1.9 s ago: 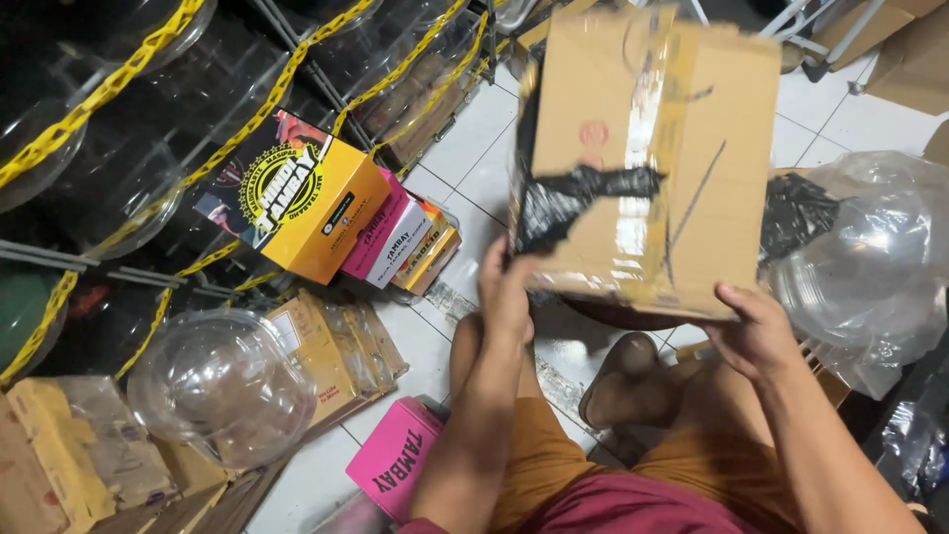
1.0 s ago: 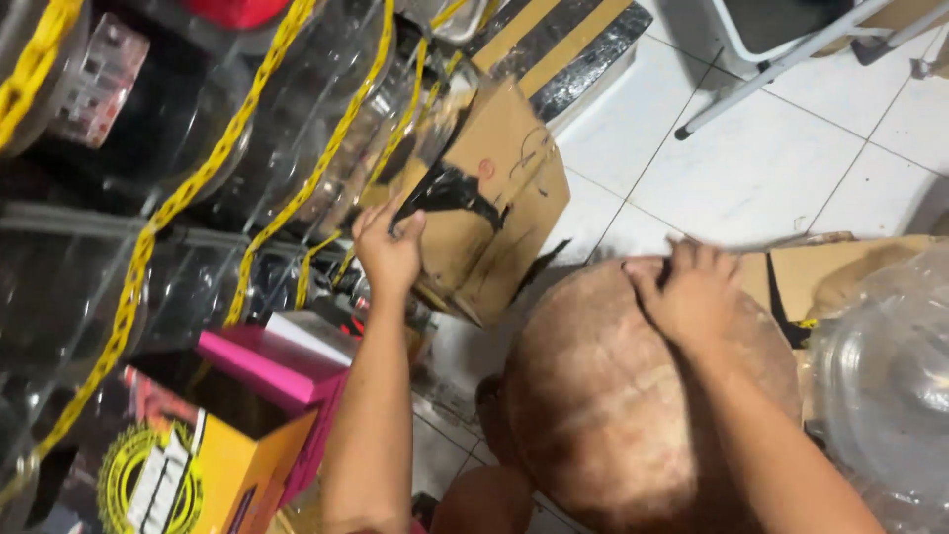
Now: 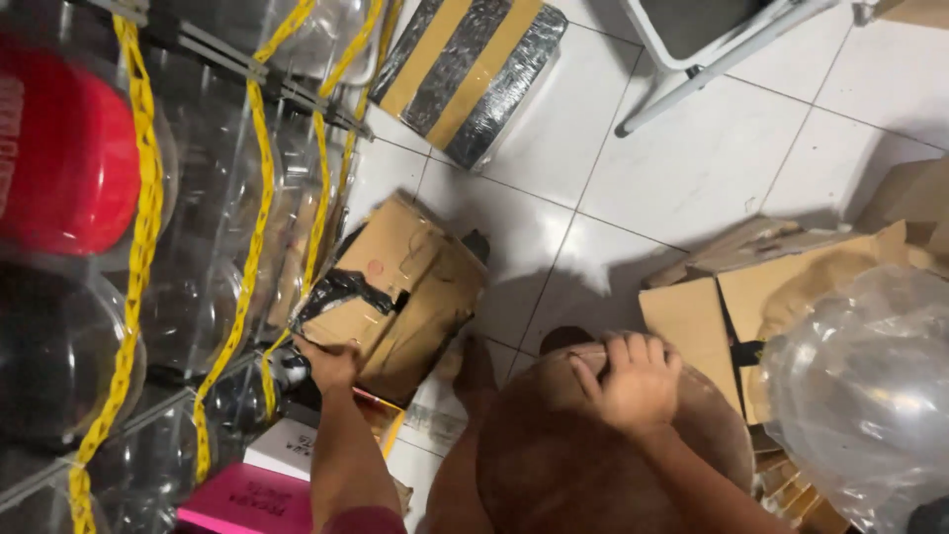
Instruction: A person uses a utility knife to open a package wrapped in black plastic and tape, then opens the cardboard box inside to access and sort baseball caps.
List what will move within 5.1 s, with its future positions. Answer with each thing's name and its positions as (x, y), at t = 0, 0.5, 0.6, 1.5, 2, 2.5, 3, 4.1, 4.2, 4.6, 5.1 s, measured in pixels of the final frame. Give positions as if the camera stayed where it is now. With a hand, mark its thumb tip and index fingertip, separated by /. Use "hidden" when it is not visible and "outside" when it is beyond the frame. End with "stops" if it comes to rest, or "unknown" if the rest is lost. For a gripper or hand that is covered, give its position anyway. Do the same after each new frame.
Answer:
brown cardboard box with black plastic scrap: (394, 294) outside stops
package wrapped in black plastic and tape: (469, 71) (469, 71) (469, 71) (484, 48) (609, 181) (609, 526) (624, 513) outside outside outside (607, 527)
left hand: (352, 345)/(294, 333) (378, 271)/(350, 259) (397, 232)/(371, 217) (445, 115)/(437, 93) (495, 270)/(486, 236) outside outside outside outside outside outside
right hand: (570, 366)/(606, 343) (582, 366)/(615, 339) (584, 370)/(615, 339) (586, 363)/(620, 340) (632, 400)/(677, 353) unknown

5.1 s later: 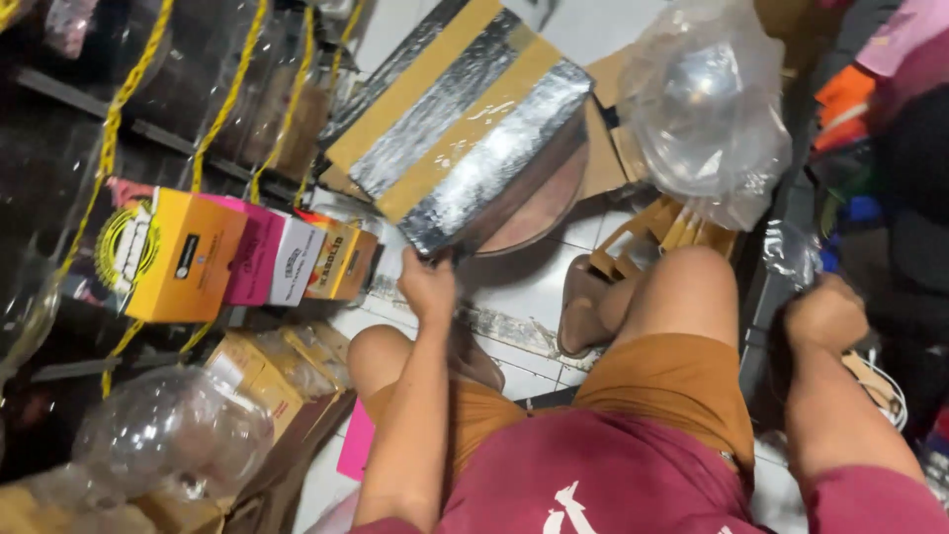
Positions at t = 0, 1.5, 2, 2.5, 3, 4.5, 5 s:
package wrapped in black plastic and tape: (460, 122) (422, 143) (423, 138) (424, 136) (429, 139) stops
small utility knife: hidden (584, 155) (550, 68) (532, 118) (522, 227) (536, 173) (539, 178)
left hand: (447, 250)/(427, 247) (511, 207)/(490, 205) (516, 125)/(494, 95) (486, 116)/(491, 101) (491, 116)/(495, 125) (484, 142)/(510, 131) (500, 218)/(496, 191)
right hand: (809, 299)/(818, 291) (601, 174)/(591, 157) (563, 73)/(556, 68) (537, 125)/(537, 127) (532, 227)/(532, 229) (543, 179)/(536, 172) (552, 182)/(543, 174)

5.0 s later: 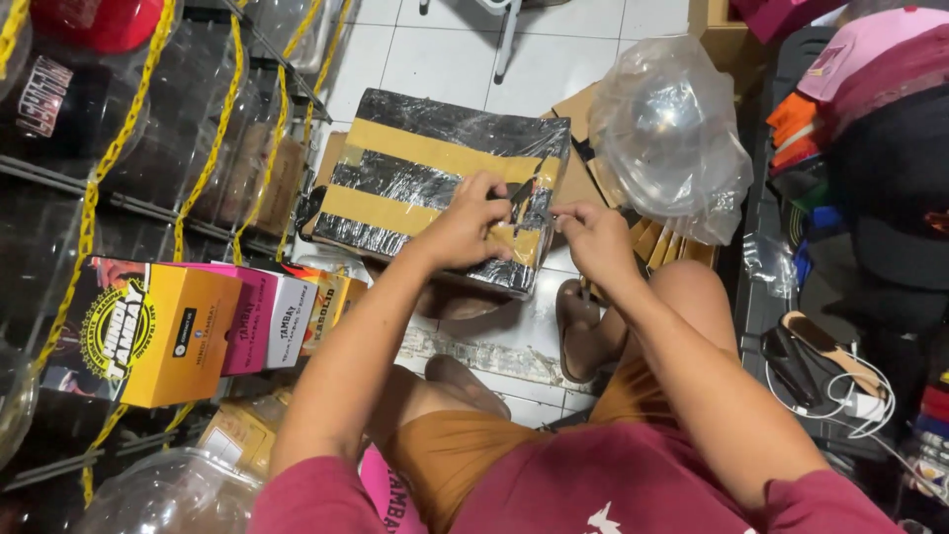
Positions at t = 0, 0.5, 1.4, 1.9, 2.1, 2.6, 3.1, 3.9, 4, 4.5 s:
package wrapped in black plastic and tape: (440, 185) (442, 189) (446, 194) (447, 192) (450, 194) (462, 197) (464, 198) (465, 203) (461, 199) (448, 206)
small utility knife: (549, 215) (516, 243) (589, 229) (577, 245) (581, 241) (568, 219) (558, 230) (542, 248) (526, 269) (520, 247)
left hand: (511, 255)/(504, 230) (495, 215)/(479, 230) (516, 266)/(515, 265) (515, 244)/(512, 242) (517, 247)/(514, 251) (537, 309)/(516, 262) (514, 315)/(518, 303) (477, 328)/(473, 338) (440, 327)/(439, 338) (479, 323)/(477, 294)
right hand: (562, 218)/(551, 211) (529, 249)/(520, 243) (601, 244)/(590, 230) (592, 257)/(582, 244) (601, 255)/(591, 241) (575, 228)/(564, 226) (528, 285)/(523, 269) (543, 282)/(545, 267) (530, 308)/(523, 291) (521, 255)/(518, 245)

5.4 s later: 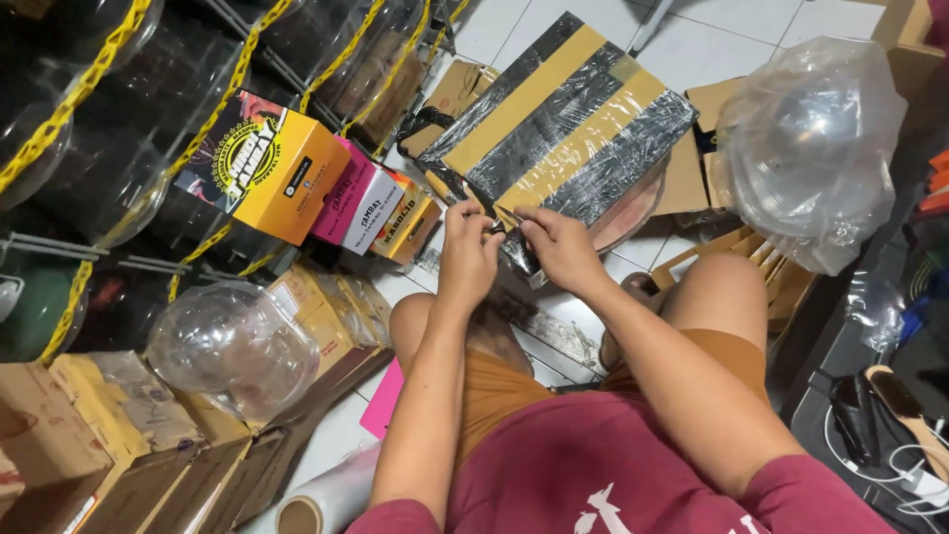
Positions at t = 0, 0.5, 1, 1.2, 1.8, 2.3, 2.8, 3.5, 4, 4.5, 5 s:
small utility knife: (509, 215) (495, 224) (514, 250) (525, 260) (558, 244) (599, 195) (587, 176) (573, 154) (567, 176) (582, 237) (612, 232)
left hand: (500, 236)/(489, 228) (498, 246)/(485, 251) (517, 265)/(479, 261) (522, 267)/(485, 265) (521, 265)/(490, 267) (552, 263)/(508, 231) (569, 287)/(545, 272) (553, 311)/(545, 323) (541, 275)/(536, 262) (578, 285)/(552, 273) (564, 299)/(555, 299)
right hand: (524, 222)/(518, 213) (501, 229)/(506, 232) (530, 258)/(523, 253) (544, 270)/(540, 267) (576, 267)/(569, 263) (593, 211)/(601, 211) (521, 228)/(546, 197) (556, 192)/(564, 175) (539, 239)/(573, 208) (592, 241)/(593, 237) (654, 253)/(664, 254)

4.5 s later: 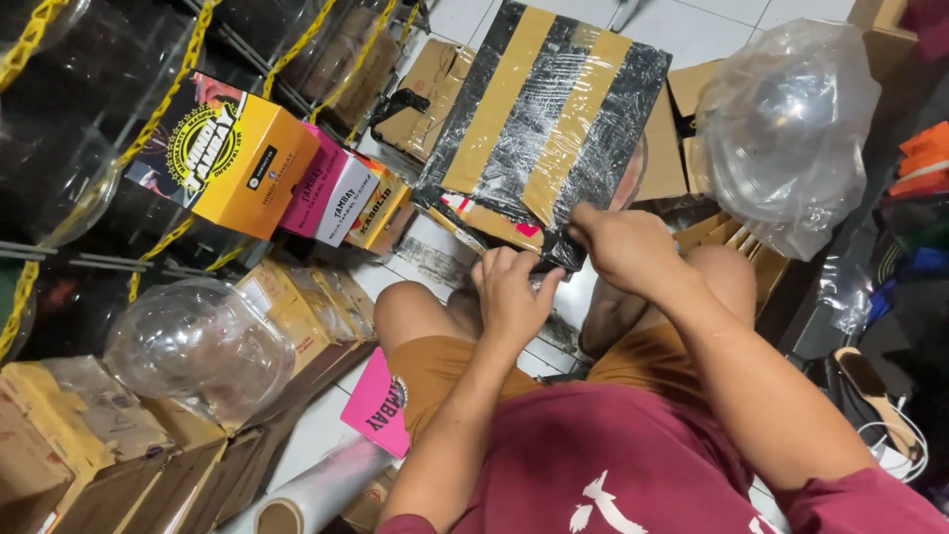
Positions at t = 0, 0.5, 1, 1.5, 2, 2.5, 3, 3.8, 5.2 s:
package wrapped in black plastic and tape: (544, 131) (545, 129) (547, 134) (550, 125) (558, 130) (566, 119) stops
small utility knife: (566, 227) (597, 222) (625, 217) (645, 189) (668, 227) (738, 159) (735, 151) (760, 123) (602, 277)
left hand: (563, 277)/(537, 265) (549, 291)/(540, 291) (535, 304)/(529, 269) (460, 199)/(436, 182) (476, 248)/(485, 215) (533, 253)/(524, 255) (520, 300)/(524, 287) (562, 232)/(557, 227) (586, 226)/(567, 202)
right hand: (577, 231)/(578, 227) (641, 244)/(651, 244) (590, 233)/(620, 229) (600, 227)/(632, 219) (606, 247)/(656, 238) (678, 190)/(720, 179) (678, 183)/(721, 172) (694, 152)/(738, 142) (607, 290)/(615, 292)

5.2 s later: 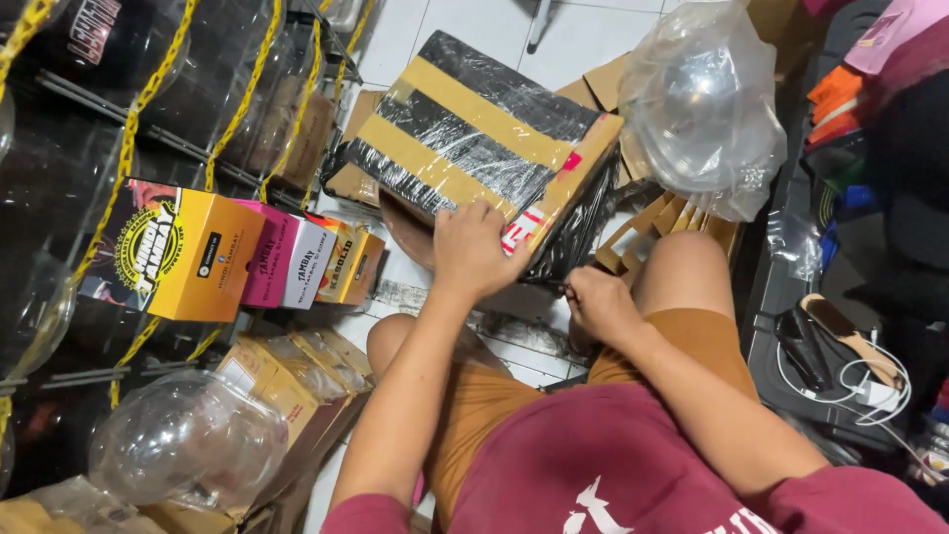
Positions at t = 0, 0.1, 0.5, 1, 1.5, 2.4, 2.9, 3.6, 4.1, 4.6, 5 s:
package wrapped in black plastic and tape: (482, 151) (487, 155) (481, 162) (470, 163) (459, 166) (486, 166) (480, 159) (471, 162) (504, 197) (512, 200) (506, 212)
small utility knife: (560, 286) (553, 302) (608, 187) (469, 86) (492, 130) (534, 208) hidden hidden hidden hidden hidden
left hand: (524, 245)/(503, 226) (527, 218)/(505, 201) (505, 192)/(501, 186) (503, 216)/(508, 208) (498, 215)/(501, 206) (515, 230)/(515, 226) (512, 223)/(510, 224) (484, 197)/(488, 184) (389, 232)/(387, 224) (524, 211)/(499, 164) (413, 202)/(381, 203)
right hand: (568, 297)/(575, 298) (561, 311)/(567, 306) (607, 208)/(596, 192) (485, 101)/(489, 87) (463, 88)/(461, 104) (551, 223)/(552, 216) (525, 198)/(533, 191) (537, 199)/(525, 136) (605, 84)/(609, 82) (598, 132)/(608, 142) (580, 143)/(584, 145)

